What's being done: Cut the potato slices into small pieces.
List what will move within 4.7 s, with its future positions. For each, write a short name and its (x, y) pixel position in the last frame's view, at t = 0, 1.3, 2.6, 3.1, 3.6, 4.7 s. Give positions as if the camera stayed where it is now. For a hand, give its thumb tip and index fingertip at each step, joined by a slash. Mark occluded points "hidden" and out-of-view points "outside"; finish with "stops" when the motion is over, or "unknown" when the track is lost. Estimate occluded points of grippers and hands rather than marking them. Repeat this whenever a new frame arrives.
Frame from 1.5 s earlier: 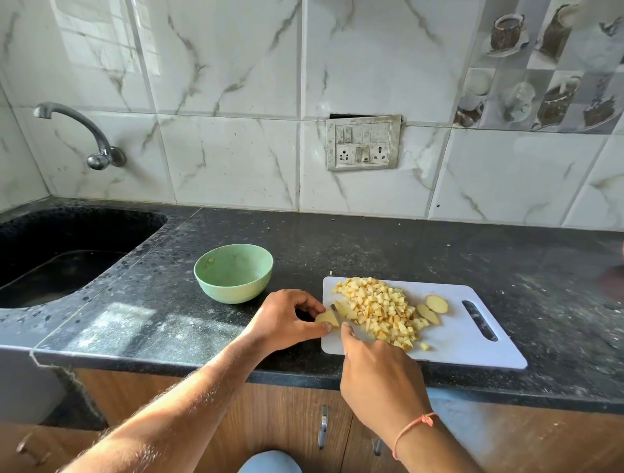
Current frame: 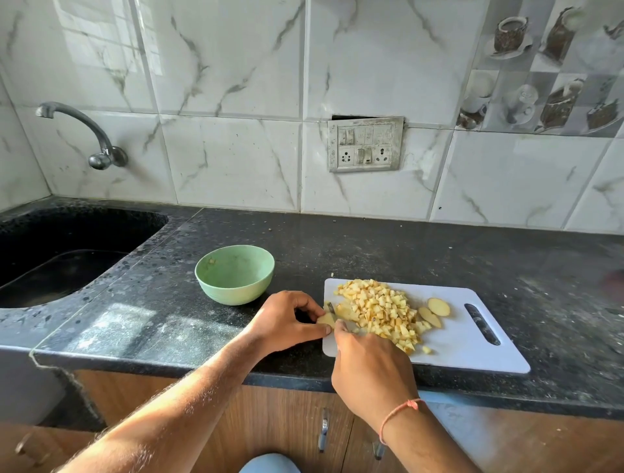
yellow-handled knife: (336, 321) (363, 330) (350, 314) (340, 324) (342, 341) (337, 329)
right hand: (350, 344)/(338, 307) (379, 352)/(368, 308) (360, 329)/(351, 293) (351, 346)/(341, 306) (363, 365)/(345, 322) (356, 358)/(338, 313)

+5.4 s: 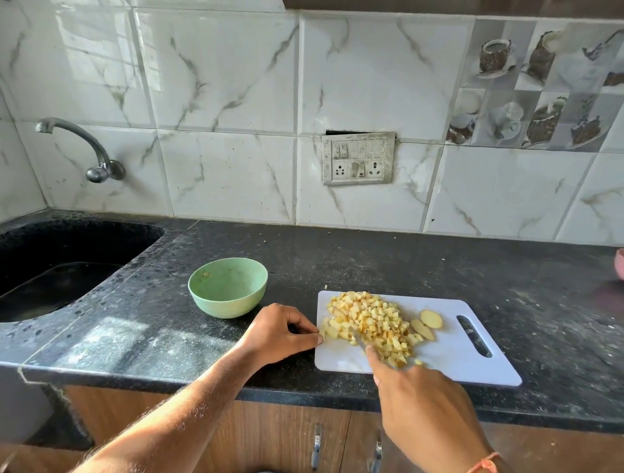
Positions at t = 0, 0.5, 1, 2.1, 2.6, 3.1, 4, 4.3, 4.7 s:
yellow-handled knife: (366, 346) (450, 306) (454, 306) (471, 300) (477, 300) (477, 299) (461, 304) (440, 314) (381, 336)
oblong potato slice: (422, 330) (422, 330) (422, 330) (422, 330) (422, 330) (392, 333) (334, 340) stops
left hand: (321, 339)/(316, 335) (326, 337)/(321, 328) (354, 304)/(354, 303) (356, 298)/(367, 297) (416, 306)/(417, 299) (436, 330)/(403, 316) (339, 351)/(325, 335) (335, 353)/(323, 332) (337, 342)/(326, 329)
right hand: (383, 370)/(364, 326) (458, 320)/(448, 294) (462, 317)/(455, 293) (474, 315)/(460, 309) (474, 312)/(505, 333) (477, 309)/(506, 335) (460, 311)/(485, 337) (441, 324)/(463, 339) (390, 345)/(401, 348)

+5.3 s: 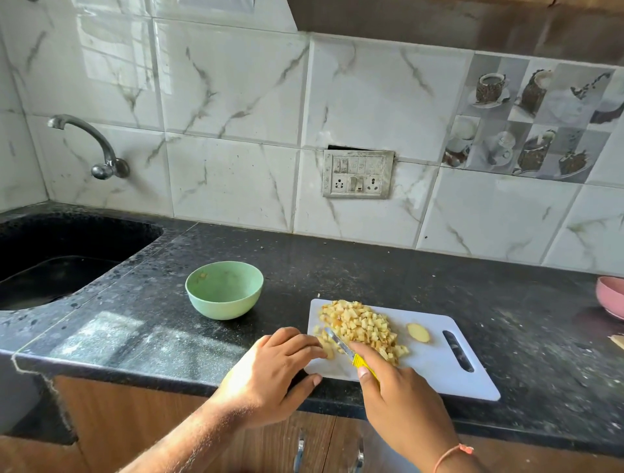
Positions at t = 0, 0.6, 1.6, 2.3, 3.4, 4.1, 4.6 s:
yellow-handled knife: (357, 359) (337, 350) (352, 379) (326, 356) (328, 362) (369, 362) (371, 373)
left hand: (319, 372)/(327, 353) (319, 370)/(326, 353) (314, 367)/(320, 356) (314, 368)/(320, 358) (313, 371)/(318, 358) (315, 355)/(326, 343) (320, 354)/(342, 347)
right hand: (362, 362)/(350, 333) (352, 361)/(340, 327) (381, 410)/(357, 349) (350, 375)/(333, 329) (351, 400)/(331, 347) (388, 391)/(376, 340) (378, 397)/(380, 355)

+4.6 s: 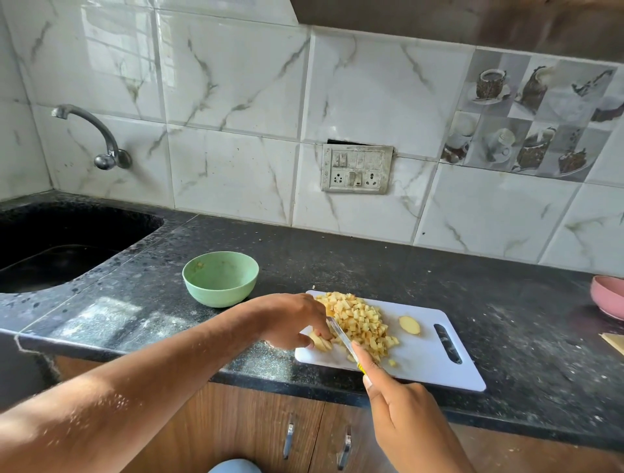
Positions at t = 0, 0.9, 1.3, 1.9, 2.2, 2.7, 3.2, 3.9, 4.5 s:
yellow-handled knife: (357, 359) (373, 326) (374, 326) (374, 327) (374, 328) (340, 346) (323, 343) (332, 348) (315, 347)
left hand: (311, 342)/(333, 335) (306, 352)/(312, 336) (308, 334)/(313, 325) (312, 333)/(314, 331) (313, 339)/(314, 327) (314, 338)/(314, 334) (313, 339)/(312, 336) stops
right hand: (364, 382)/(366, 341) (378, 336)/(369, 309) (379, 336)/(371, 309) (379, 336)/(371, 308) (377, 335)/(369, 307) (348, 363)/(339, 324) (337, 377)/(329, 330) (345, 377)/(342, 323) (327, 386)/(320, 335)

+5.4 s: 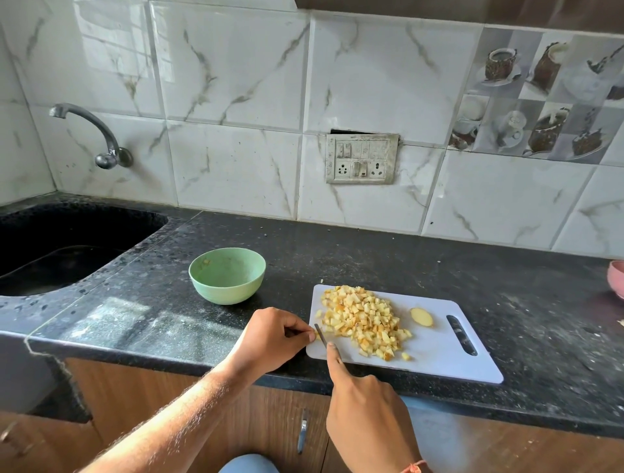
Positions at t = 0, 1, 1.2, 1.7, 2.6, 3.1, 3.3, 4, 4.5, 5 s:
yellow-handled knife: (327, 345) (407, 317) (446, 308) (453, 306) (461, 305) (466, 304) stops
left hand: (312, 334)/(314, 333) (313, 335)/(315, 333) (317, 333)/(314, 333) (346, 327)/(348, 318) (346, 302)/(347, 301) (345, 305)/(352, 298) (344, 303)/(351, 297) (351, 301)/(348, 296) (347, 308)/(348, 304) (339, 323)/(345, 317)
right hand: (342, 381)/(335, 324) (417, 327)/(402, 297) (449, 319)/(441, 299) (458, 316)/(447, 302) (464, 313)/(453, 299) (472, 312)/(457, 298) stops

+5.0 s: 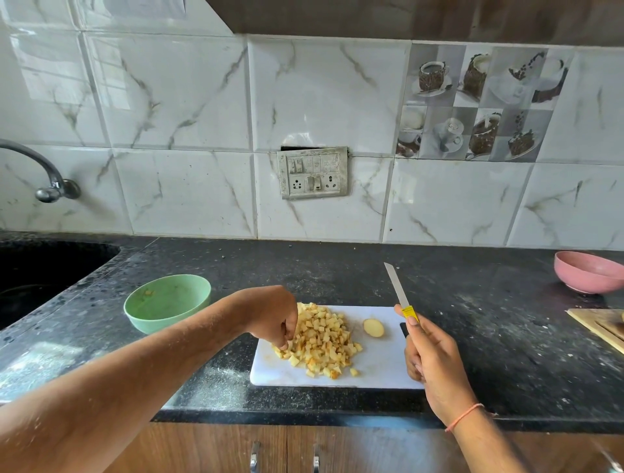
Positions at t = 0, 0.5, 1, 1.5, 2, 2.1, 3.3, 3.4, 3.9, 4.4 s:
yellow-handled knife: (408, 311) (408, 310) (408, 310) (408, 310) (409, 309) (409, 309) (411, 309) (411, 309) (410, 310) (337, 344)
round potato slice: (373, 328) (373, 328) (373, 328) (373, 328) (373, 328) (373, 328) (374, 326) (375, 326) (327, 284) (237, 317)
left hand: (288, 343)/(295, 336) (285, 332)/(290, 332) (290, 339)/(295, 334) (296, 310)/(304, 307) (294, 310)/(299, 306) (301, 309)/(303, 305) (384, 336)/(372, 304) (388, 341)/(375, 309) (340, 296)/(328, 271) (251, 323)/(234, 299)
right hand: (413, 318)/(401, 305) (412, 317)/(398, 306) (412, 318)/(400, 305) (411, 316)/(399, 307) (415, 317)/(402, 305) (415, 317)/(401, 306) (415, 318)/(402, 305) (416, 317)/(403, 304) (416, 319)/(401, 307) (344, 351)/(332, 317)

